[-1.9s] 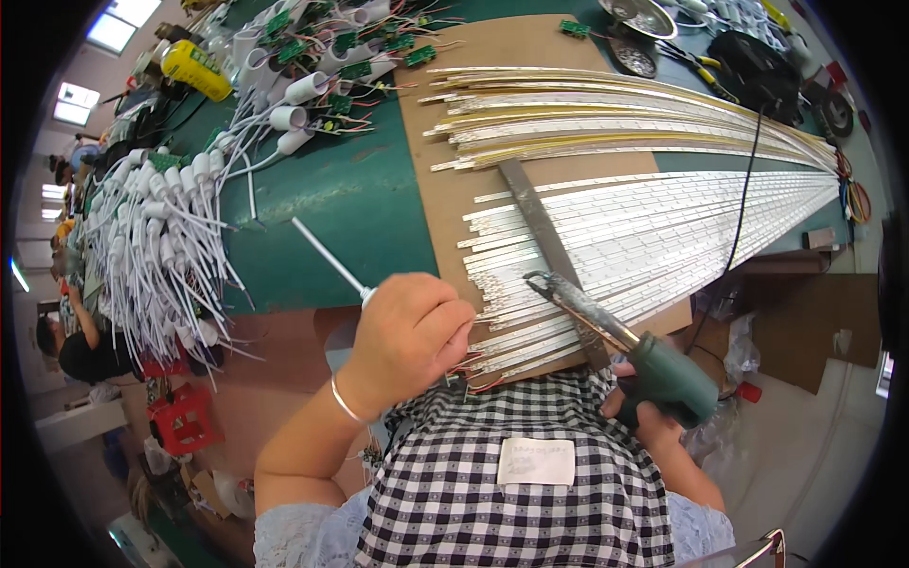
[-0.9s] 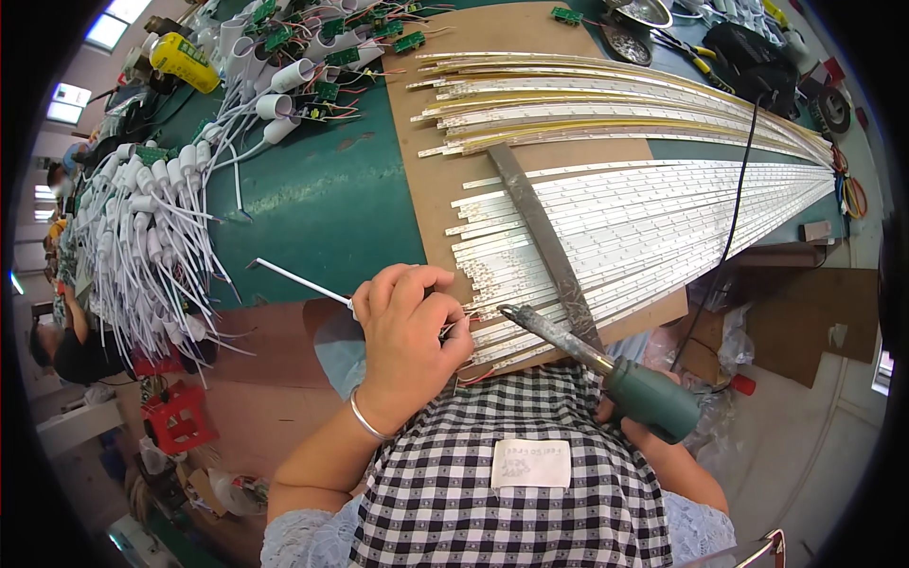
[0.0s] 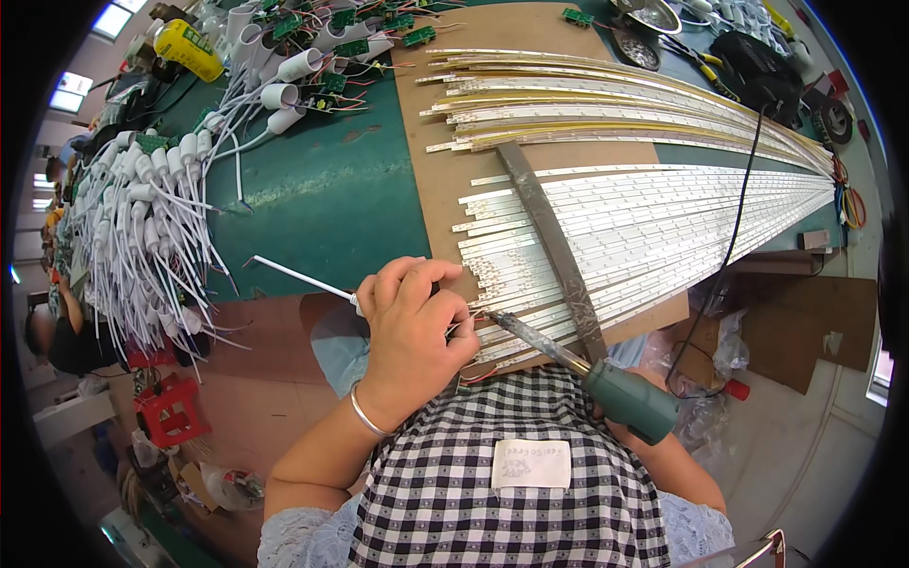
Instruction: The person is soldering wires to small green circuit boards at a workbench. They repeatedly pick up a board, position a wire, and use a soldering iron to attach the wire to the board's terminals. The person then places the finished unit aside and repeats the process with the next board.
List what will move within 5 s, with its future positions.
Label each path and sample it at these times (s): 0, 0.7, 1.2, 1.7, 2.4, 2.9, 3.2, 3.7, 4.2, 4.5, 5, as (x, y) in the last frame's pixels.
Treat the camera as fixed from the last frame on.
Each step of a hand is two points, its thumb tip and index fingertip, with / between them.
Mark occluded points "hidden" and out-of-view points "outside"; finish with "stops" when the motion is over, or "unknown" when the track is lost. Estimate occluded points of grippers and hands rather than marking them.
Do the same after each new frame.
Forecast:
green soldering gun: (608, 383) (606, 388) (622, 387) (626, 377) (625, 376) (614, 387) (609, 386) (626, 382) (643, 362) stops
white corded cap with circuit board: (359, 301) (360, 303) (360, 302) (362, 303) (363, 301) (362, 301) (362, 301) (362, 302) (362, 304) (372, 311) (377, 326)
left hand: (455, 323)/(453, 323) (458, 322)/(455, 323) (458, 322)/(455, 323) (455, 324)/(453, 323) (461, 328)/(458, 323) (461, 328)/(462, 328) (465, 325)/(463, 326) (466, 325)/(464, 325) (468, 326)/(466, 327) (469, 331)/(467, 330) (472, 344)/(470, 344)
right hand: (596, 416)/(592, 384) (602, 409)/(582, 378) (610, 403)/(596, 370) (612, 399)/(606, 386) (607, 407)/(602, 382) (606, 402)/(594, 383) (609, 407)/(590, 380) (613, 400)/(605, 369) (623, 399)/(620, 367) stops

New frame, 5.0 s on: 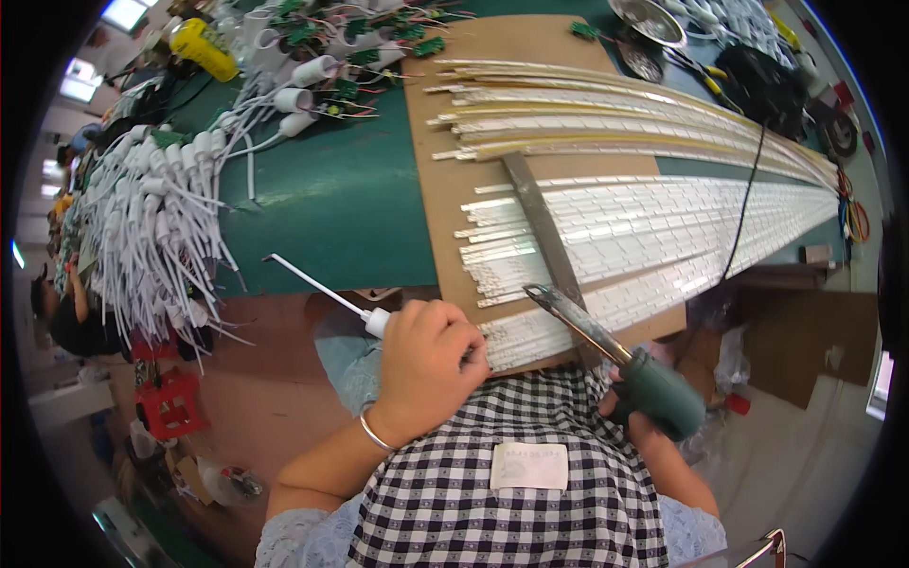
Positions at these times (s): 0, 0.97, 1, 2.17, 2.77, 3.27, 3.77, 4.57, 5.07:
green soldering gun: (643, 375) (661, 362) (661, 360) (631, 376) (603, 384) (613, 384) (620, 378) (617, 381) (603, 380)
white corded cap with circuit board: (294, 99) (299, 101) (318, 103) (389, 250) stops
left hand: (472, 347)/(470, 347) (376, 133)/(375, 125) (384, 148)/(382, 140) (466, 316)/(461, 312) (470, 315)/(463, 313) (467, 318)/(462, 315) stops
right hand: (618, 405)/(616, 379) (645, 404)/(627, 356) (643, 405)/(626, 356) (612, 408)/(610, 379) (592, 414)/(594, 379) (594, 407)/(593, 386) (615, 390)/(597, 386) (609, 406)/(598, 387) (594, 414)/(586, 393)

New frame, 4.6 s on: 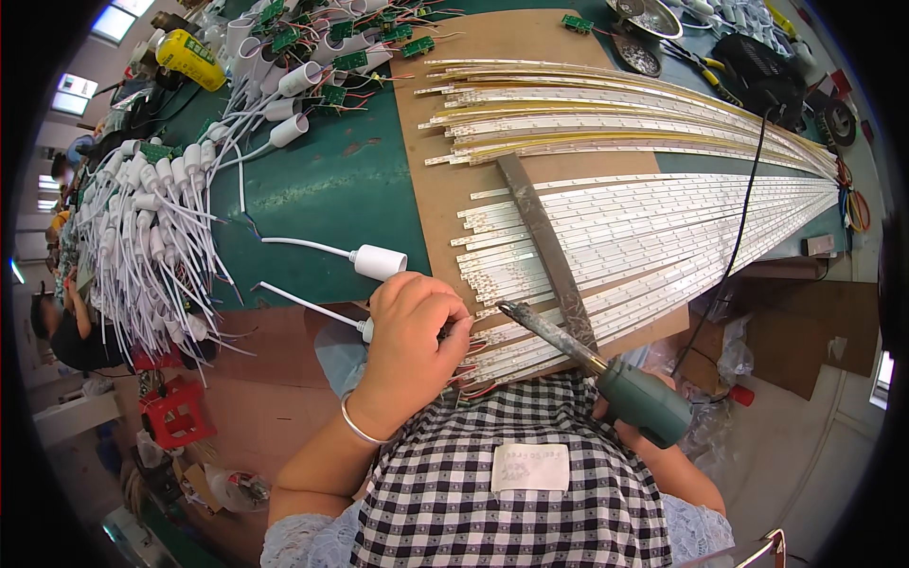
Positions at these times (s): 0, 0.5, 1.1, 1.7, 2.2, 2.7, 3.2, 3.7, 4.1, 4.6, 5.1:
green soldering gun: (619, 383) (605, 382) (600, 380) (620, 381) (620, 381) (621, 380) (623, 379) (627, 378) (626, 375) (631, 371) (615, 381)
right hand: (612, 409)/(601, 390) (597, 417)/(589, 396) (594, 410)/(591, 388) (603, 420)/(596, 390) (605, 421)/(597, 380) (607, 420)/(600, 377) (613, 416)/(602, 376) (614, 413)/(605, 376) (612, 411)/(606, 378) (613, 409)/(608, 376) (600, 417)/(596, 394)

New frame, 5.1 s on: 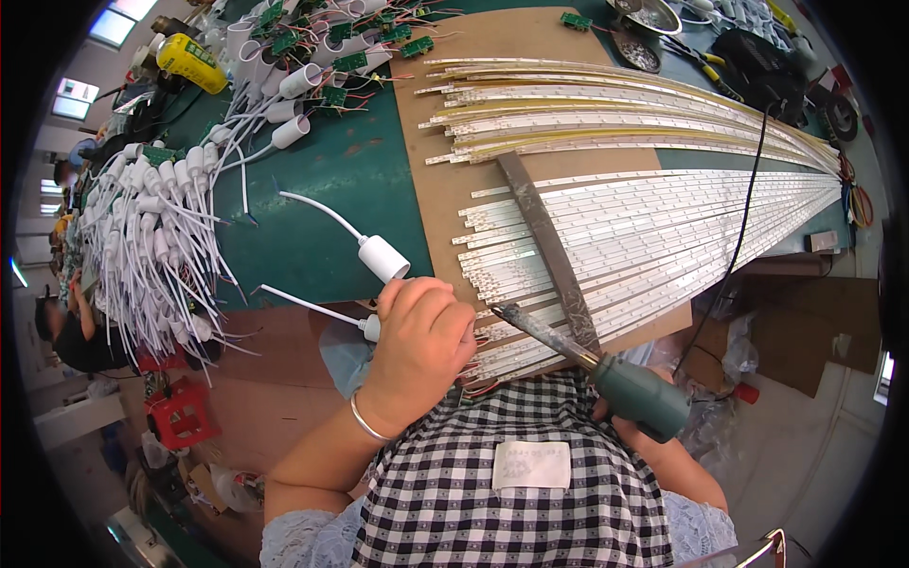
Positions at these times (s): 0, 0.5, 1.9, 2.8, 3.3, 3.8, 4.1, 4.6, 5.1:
green soldering gun: (618, 379) (626, 380) (622, 378) (624, 381) (826, 335) (808, 280) (795, 249) (740, 295) (707, 312)
white corded cap with circuit board: (384, 260) (386, 257) (377, 265) (382, 261) (394, 242) (395, 239) (398, 249) (381, 295) (381, 295)
left hand: (462, 325)/(466, 321) (467, 328)/(470, 318) (461, 325)/(462, 322) (462, 324)/(463, 319) (473, 307)/(468, 306) (474, 304)/(470, 302) (479, 308)/(473, 302) (373, 245)/(359, 232) (372, 126)/(367, 119)
right hand: (603, 415)/(599, 392) (615, 418)/(608, 399) (611, 411)/(606, 390) (604, 409)/(601, 379) (801, 378)/(823, 328) unknown

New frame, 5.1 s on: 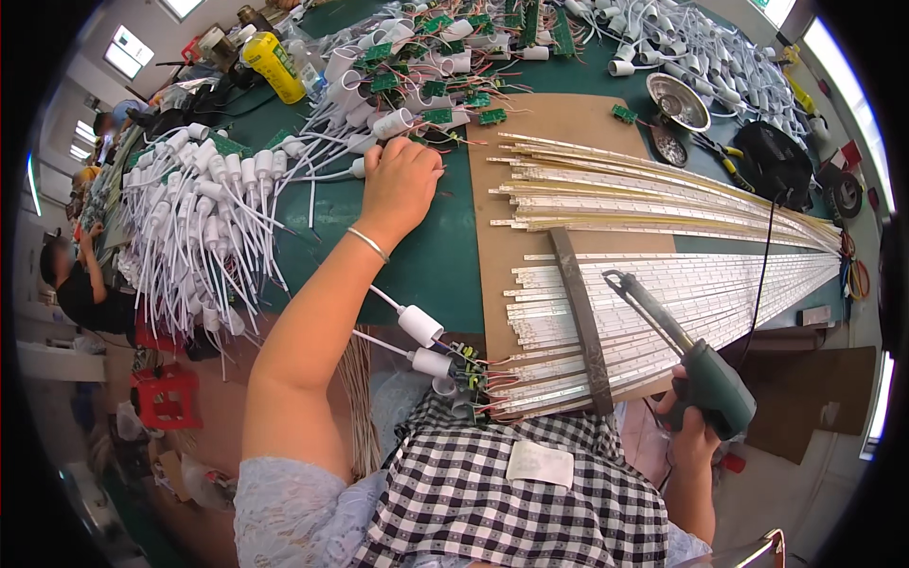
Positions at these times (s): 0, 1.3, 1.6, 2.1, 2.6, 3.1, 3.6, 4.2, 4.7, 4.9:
green soldering gun: (700, 369) (648, 411) (631, 427) (615, 426) (612, 422) (611, 426) (636, 421) (622, 428) (618, 429) (617, 435)
white corded cap with circuit board: (366, 168) (432, 335) (435, 335) stops
left hand: (438, 176)/(435, 169) (501, 364)/(503, 355) (501, 360)/(509, 352) (502, 357)/(511, 351) (499, 360)/(511, 353) (499, 360)/(513, 351) (499, 361)/(513, 352) (498, 358)/(511, 352) (504, 351)/(507, 350) (503, 352)/(509, 350)
right hand: (692, 408)/(689, 360) (635, 437)/(623, 422) (617, 453)/(617, 424) (606, 457)/(611, 424) (608, 444)/(606, 428) (609, 446)/(603, 433) (623, 441)/(616, 422) (604, 468)/(614, 421) stops

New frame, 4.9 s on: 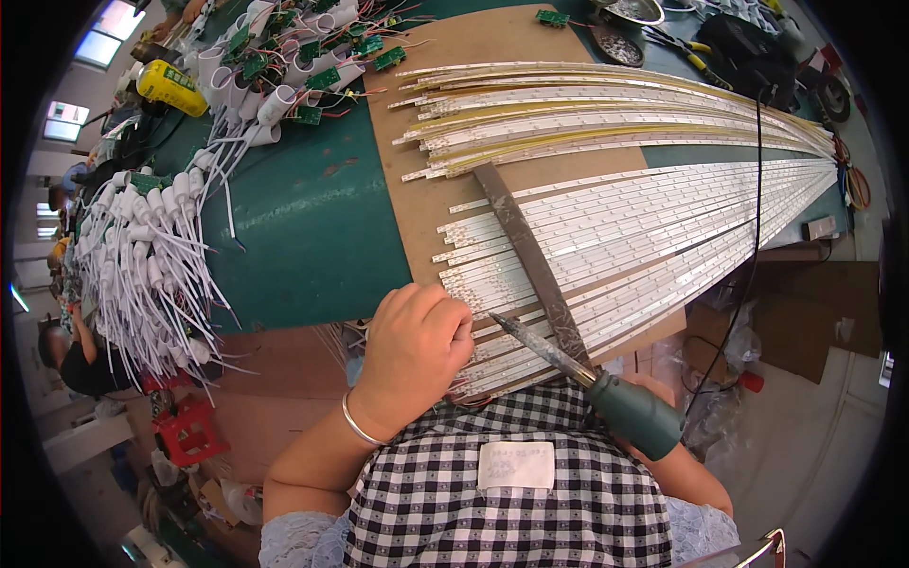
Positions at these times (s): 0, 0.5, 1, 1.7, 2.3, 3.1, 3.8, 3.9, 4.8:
green soldering gun: (612, 396) (602, 391) (624, 390) (635, 388) (664, 353) (662, 350) (636, 369) (630, 373) (606, 385)
white corded cap with circuit board: (366, 327) (368, 330) (368, 330) (375, 351) (359, 359) (359, 359) hidden hidden hidden
white corded cap with circuit board: (263, 133) (263, 133) (263, 133) (263, 133) (263, 133) (180, 117) (364, 273) stops
left hand: (456, 326)/(460, 324) (457, 325)/(461, 322) (458, 324)/(459, 323) (466, 344)/(465, 345) (405, 263)/(398, 259) (214, 85)/(211, 83) (443, 331)/(455, 321) stops
right hand: (599, 444)/(602, 386) (592, 430)/(596, 394) (615, 398)/(607, 388) (621, 424)/(612, 384) (645, 397)/(635, 346) (645, 397)/(631, 345) (621, 406)/(609, 372) (617, 411)/(607, 376) (597, 418)/(595, 379)

